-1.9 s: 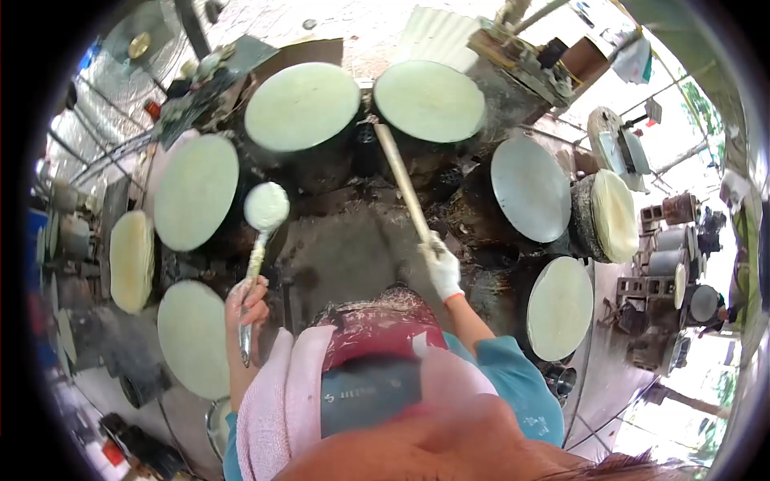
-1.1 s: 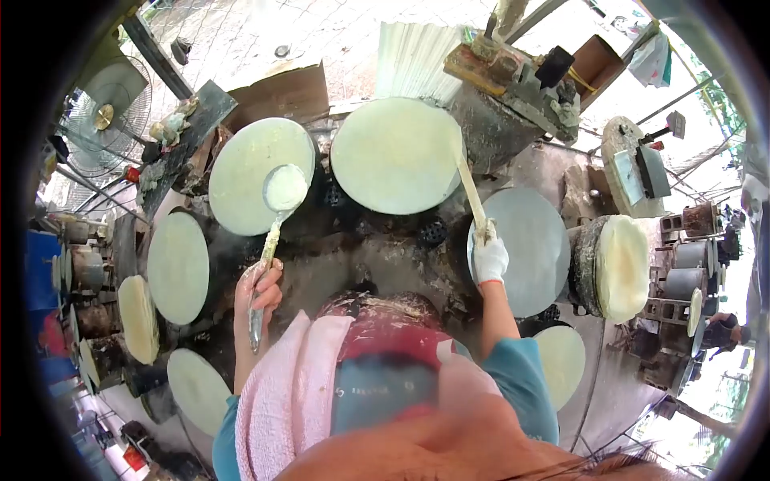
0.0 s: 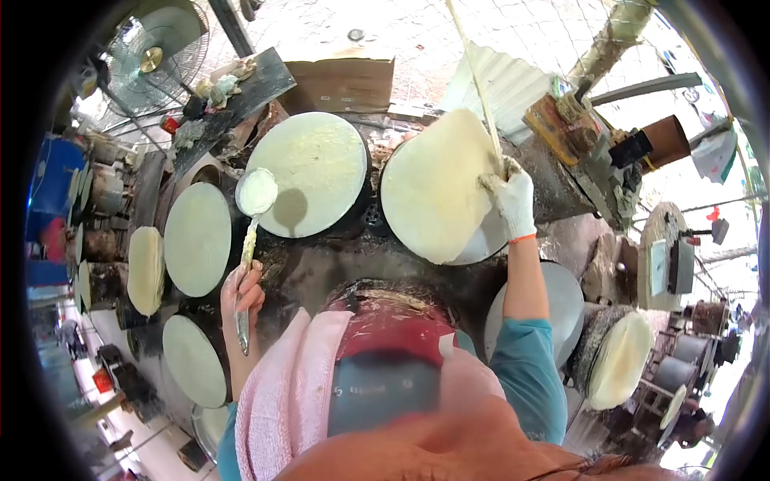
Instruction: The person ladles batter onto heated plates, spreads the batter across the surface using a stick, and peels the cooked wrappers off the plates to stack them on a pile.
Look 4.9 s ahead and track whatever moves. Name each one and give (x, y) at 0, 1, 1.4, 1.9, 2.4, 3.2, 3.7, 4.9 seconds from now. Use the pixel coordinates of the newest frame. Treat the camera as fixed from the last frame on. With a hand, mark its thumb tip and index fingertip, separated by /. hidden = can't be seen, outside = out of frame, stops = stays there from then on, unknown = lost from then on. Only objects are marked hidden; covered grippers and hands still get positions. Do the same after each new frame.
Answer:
metal ladle: (249, 244) (482, 354) (510, 406) (501, 386) (488, 362) (497, 372) (480, 360) (279, 480)
flat wooden stick: (481, 96) (556, 472) (540, 470) (560, 408) (564, 398) (596, 452) hidden hidden
thin round wrapper: (440, 186) (522, 435) (513, 429) (523, 444) (524, 445) (543, 480) (619, 444) hidden
thin round wrapper: (520, 433) (520, 433) hidden hidden hidden (537, 471) (616, 434) hidden
left hand: (238, 265)/(256, 265) (456, 358)/(466, 368) (493, 410)/(496, 418) (488, 388)/(487, 397) (473, 366)/(473, 374) (484, 373)/(483, 385) (465, 366)/(466, 377) outside
right hand: (485, 179)/(490, 162) (524, 471)/(529, 471) (512, 469)/(516, 470) (513, 422)/(532, 434) (521, 413)/(540, 427) outside (658, 444)/(668, 433) (531, 415)/(545, 411)

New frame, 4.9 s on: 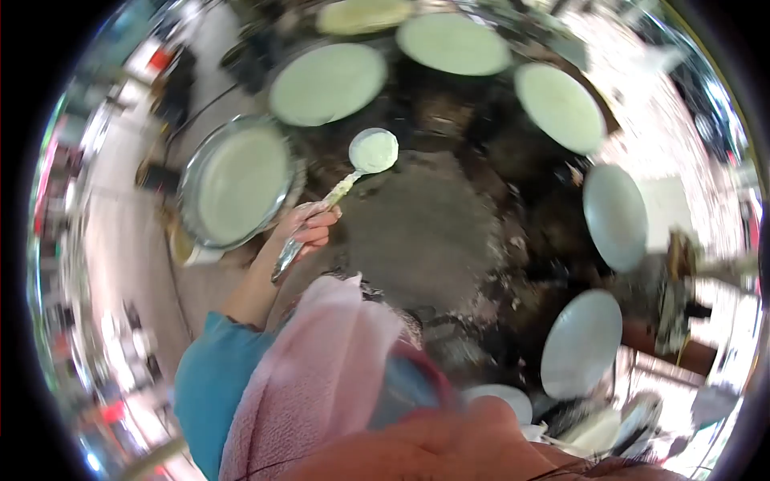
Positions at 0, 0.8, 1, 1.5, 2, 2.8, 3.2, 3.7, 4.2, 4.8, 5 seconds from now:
metal ladle: (338, 192) (252, 200) (248, 217) (155, 217) (146, 160) (589, 330) (606, 380) (631, 333) (638, 299) (639, 290) (637, 280)
flat wooden stick: hidden (311, 193) (287, 229) (258, 232) (370, 197) (515, 398) (573, 409) (592, 376) (580, 394) (598, 364) (586, 385)
left hand: (322, 201)/(335, 213) (249, 204)/(249, 212) (247, 225)/(251, 232) (153, 226)/(159, 227) (151, 174)/(156, 185) (583, 328)/(566, 336) (601, 380)/(594, 381) (620, 331)/(620, 326) (627, 297)/(625, 295) (627, 293)/(625, 292) (624, 286)/(623, 285)
right hand: (545, 405)/(555, 411) (314, 248)/(327, 230) (305, 271)/(313, 260) (287, 303)/(294, 279) (357, 265)/(373, 254) (464, 402)/(470, 406) (535, 406)/(537, 412) (571, 366)/(569, 364) (550, 390)/(548, 392) (569, 381)/(569, 377) (568, 396)/(565, 393)

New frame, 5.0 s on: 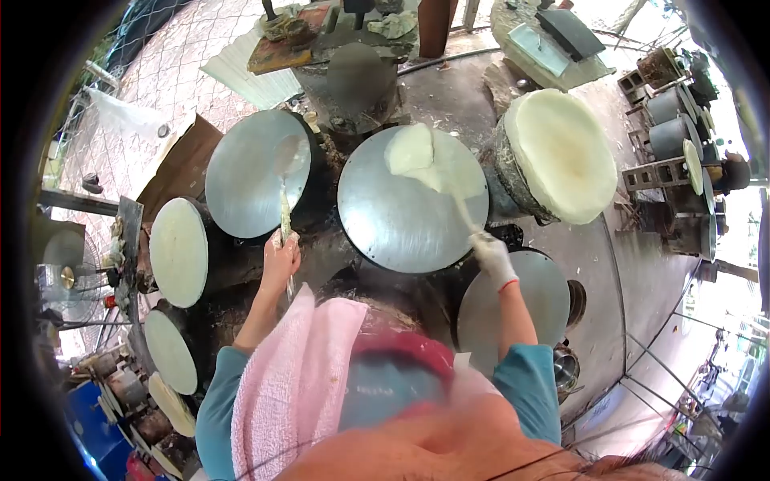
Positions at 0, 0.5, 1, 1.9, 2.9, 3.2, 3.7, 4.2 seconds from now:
metal ladle: (285, 210) (290, 222) (289, 233) (327, 258) (241, 239) (269, 259) (288, 267) (299, 264)
flat wooden stick: (461, 202) (418, 187) (422, 194) (403, 238) (387, 233) (369, 231) (440, 229) (461, 227)
left hand: (297, 234)/(294, 242) (300, 245)/(298, 252) (296, 254)/(291, 260) (308, 282)/(306, 276) (242, 267)/(243, 270) (272, 290)/(272, 292) (292, 294)/(291, 299) (302, 296)/(302, 300)
right hand: (472, 239)/(470, 235) (458, 236)/(456, 230) (472, 225)/(466, 217) (450, 278)/(449, 266) (375, 274)/(381, 278) (390, 297)/(397, 297) (440, 295)/(460, 284) (440, 276)/(457, 262)

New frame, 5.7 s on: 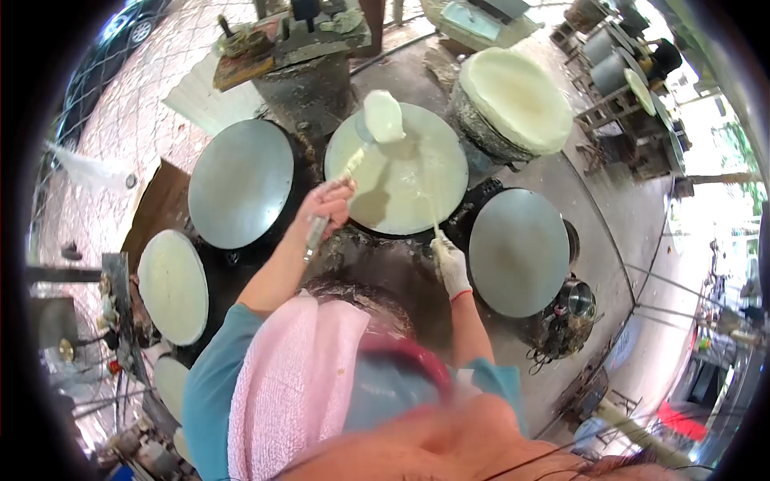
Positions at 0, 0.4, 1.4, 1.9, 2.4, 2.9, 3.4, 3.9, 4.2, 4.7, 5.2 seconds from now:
metal ladle: (353, 165) (215, 145) (193, 197) (168, 227) (178, 259) (186, 279) (184, 275) (199, 258) (226, 268) (177, 298) (187, 304)
flat wooden stick: (432, 198) (409, 207) (248, 154) (231, 160) (216, 179) (225, 154) (223, 182) (220, 195) (248, 182) (222, 208) (244, 179)
left hand: (336, 182)/(350, 186) (213, 153)/(224, 159) (198, 214)/(195, 216) (179, 235)/(176, 233) (187, 267)/(189, 271) (197, 286)/(199, 291) (192, 279)/(193, 286) (206, 276)/(205, 282) (231, 290)/(230, 294) (189, 316)/(191, 314) (200, 315)/(204, 317)
right hand: (437, 240)/(432, 239) (419, 240)/(418, 234) (268, 184)/(274, 176) (262, 178)/(266, 178) (257, 171)/(259, 170) (261, 145)/(264, 145) (256, 159)/(257, 161) (257, 170)/(260, 172) (281, 196)/(282, 196) (245, 246)/(253, 246) (273, 211)/(282, 213)

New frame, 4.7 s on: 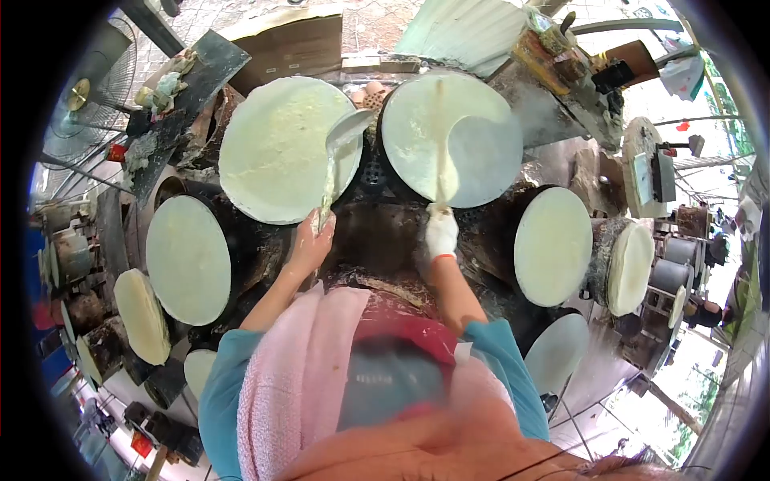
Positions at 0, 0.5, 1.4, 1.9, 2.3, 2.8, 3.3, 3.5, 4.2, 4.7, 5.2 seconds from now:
metal ladle: (328, 186) (354, 214) (384, 229) (404, 213) (417, 214) (454, 128) (450, 178) (435, 189) (218, 347) (236, 421) (259, 455)
flat wooden stick: (442, 150) (487, 157) (502, 116) (528, 179) (506, 174) (507, 193) (501, 197) (499, 198) (301, 194) (211, 231) (127, 187)
thin round wrapper: (290, 149) (290, 149) (290, 149) (290, 149) (290, 149) (290, 149) (290, 149) (290, 149) (290, 149) (281, 147) (205, 119)
left hand: (331, 220)/(331, 218) (364, 240)/(364, 245) (401, 258)/(399, 261) (418, 244)/(415, 248) (430, 239)/(428, 247) (460, 136)/(458, 140) (463, 187)/(462, 189) (440, 200)/(447, 200) (230, 358)/(240, 353) (245, 430)/(246, 422) (272, 463)/(269, 462)
right hand: (436, 206)/(435, 209) (488, 209)/(485, 214) (521, 154)/(532, 144) (524, 209)/(518, 212) (519, 221)/(514, 223) (515, 237)/(512, 228) (467, 230)/(460, 231) (506, 222)/(500, 218) (345, 246)/(344, 224) (267, 218)/(250, 196) (152, 132)/(139, 132)

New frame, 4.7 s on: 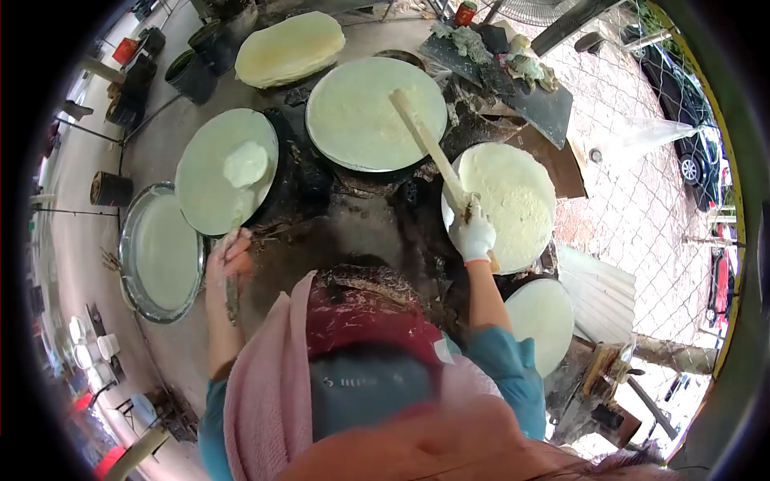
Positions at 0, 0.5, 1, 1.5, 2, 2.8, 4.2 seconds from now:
metal ladle: (238, 216) (184, 246) (137, 261) (136, 269) (135, 265) (176, 268) (135, 315)
flat wooden stick: (436, 154) (514, 83) (192, 7) hidden hidden (212, 252) (271, 366)
thin round wrapper: (505, 207) (556, 163) (276, 39) (277, 42) (280, 51) stops
left hand: (228, 231)/(242, 232) (178, 265)/(182, 263) (138, 272)/(142, 268) (139, 284)/(140, 274) (136, 279)/(139, 271) (177, 270)/(178, 277) (131, 320)/(138, 329)
right hand: (459, 215)/(477, 196) (573, 133)/(569, 113) (246, 5)/outside (307, 22)/(314, 15) (320, 46)/(332, 39) (225, 310)/(233, 293) (252, 404)/(265, 399)

